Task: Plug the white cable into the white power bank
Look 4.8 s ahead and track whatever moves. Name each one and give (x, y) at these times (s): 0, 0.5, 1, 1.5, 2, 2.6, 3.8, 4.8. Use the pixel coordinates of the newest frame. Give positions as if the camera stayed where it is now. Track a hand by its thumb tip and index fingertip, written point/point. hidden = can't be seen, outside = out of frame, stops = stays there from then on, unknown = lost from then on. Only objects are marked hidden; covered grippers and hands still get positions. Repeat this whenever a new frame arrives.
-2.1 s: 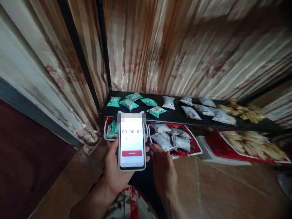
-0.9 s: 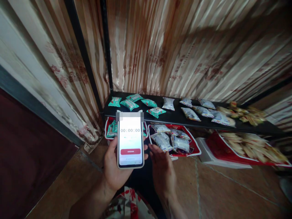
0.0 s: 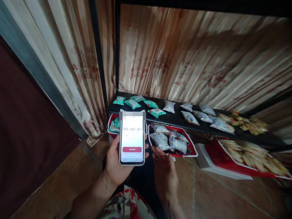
smartphone in a light case: (132, 139) (133, 139) (135, 139) (135, 133) (138, 121) (142, 91) outside outside
left hand: (121, 135)/(135, 131) (122, 135)/(136, 131) (125, 135)/(137, 130) (126, 130)/(138, 127) (129, 117)/(143, 115) (132, 85)/(147, 83) outside outside
right hand: (169, 154)/(158, 150) (168, 155)/(158, 150) (168, 154)/(157, 149) (167, 148)/(156, 145) (152, 143)/(155, 133) (148, 113)/(159, 98) outside outside

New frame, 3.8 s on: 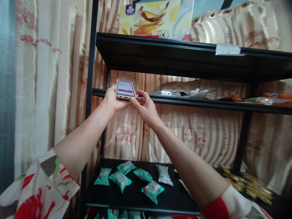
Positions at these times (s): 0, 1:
smartphone in a light case: (125, 89) (116, 88)
left hand: (120, 86)/(131, 85) (107, 86)/(121, 92)
right hand: (132, 98)/(136, 93) (123, 87)/(130, 86)

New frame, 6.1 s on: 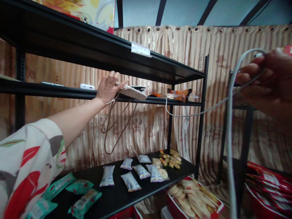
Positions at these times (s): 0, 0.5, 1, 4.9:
white cable: (228, 99) (206, 116) (199, 129) outside
left hand: (116, 83)/(124, 77) (128, 89)/(126, 89) (133, 90)/(132, 90) outside
right hand: (258, 58)/(234, 65) (229, 86)/(224, 90) (210, 99)/(211, 104) outside

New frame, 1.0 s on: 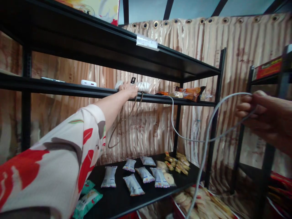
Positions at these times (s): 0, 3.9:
white cable: (221, 134) outside
right hand: (242, 95)/(239, 103) outside

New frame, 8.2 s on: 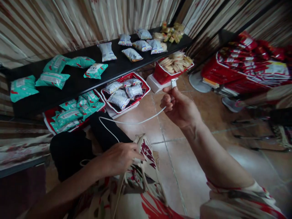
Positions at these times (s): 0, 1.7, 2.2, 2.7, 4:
white cable: (135, 123) hidden (44, 130) (60, 150) (83, 128)

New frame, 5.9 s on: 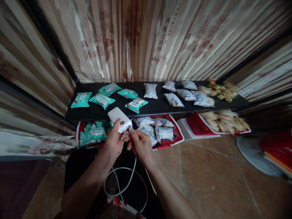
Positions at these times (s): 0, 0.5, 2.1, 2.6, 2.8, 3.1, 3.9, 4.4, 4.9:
white cable: (128, 184) (128, 194) (161, 168) outside hidden hidden hidden hidden hidden
white power bank: (120, 119) (119, 117) (209, 151) (246, 209) outside outside (260, 198) outside outside
left hand: (120, 118)/(122, 125) (125, 121)/(122, 124) outside outside outside outside outside outside unknown
right hand: (130, 128)/(127, 136) (131, 133)/(126, 140) (214, 143)/(200, 140) (241, 185)/(212, 194) outside (277, 181)/(255, 192) (241, 178)/(218, 174) outside outside

